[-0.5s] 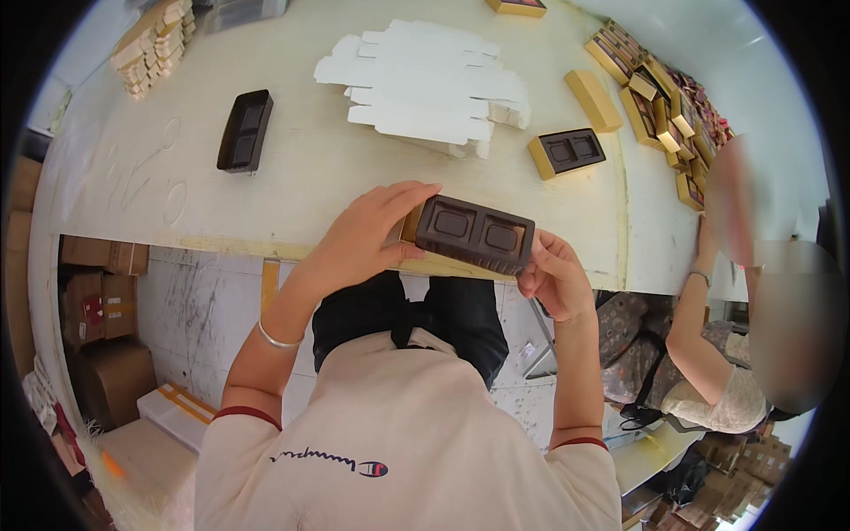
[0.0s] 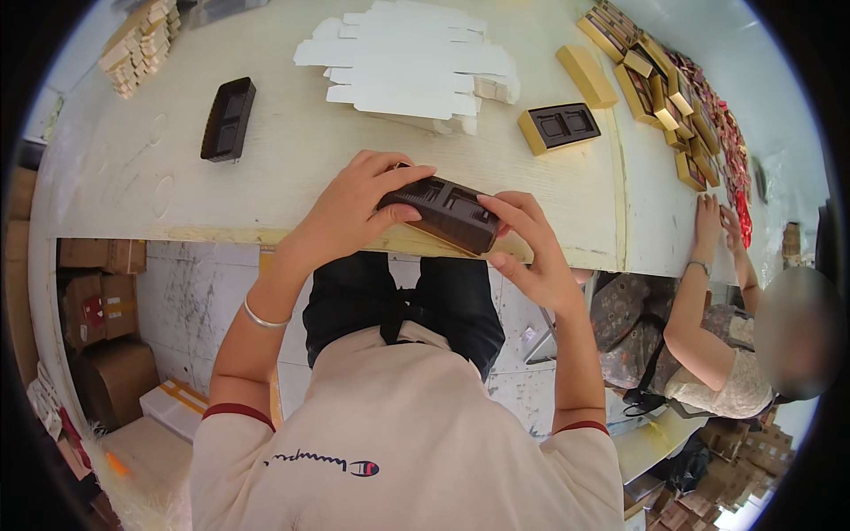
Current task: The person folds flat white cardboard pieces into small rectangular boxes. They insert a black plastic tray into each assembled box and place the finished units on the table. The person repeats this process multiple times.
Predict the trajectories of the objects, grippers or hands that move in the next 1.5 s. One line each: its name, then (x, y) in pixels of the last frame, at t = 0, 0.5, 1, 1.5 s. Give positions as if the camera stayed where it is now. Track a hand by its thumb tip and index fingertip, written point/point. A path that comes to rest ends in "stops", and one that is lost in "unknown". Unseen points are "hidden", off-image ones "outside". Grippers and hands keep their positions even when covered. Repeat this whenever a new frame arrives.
black plastic tray: (442, 212) (448, 208) (435, 194) (425, 194)
gold cardboard box: (438, 227) (447, 213) (434, 198) (425, 197)
left hand: (405, 218)/(428, 170) (407, 229)/(434, 169) (439, 254)/(452, 170) (418, 246)/(449, 171)
right hand: (484, 254)/(480, 200) (490, 261)/(480, 213) (469, 236)/(447, 203) (491, 238)/(450, 201)

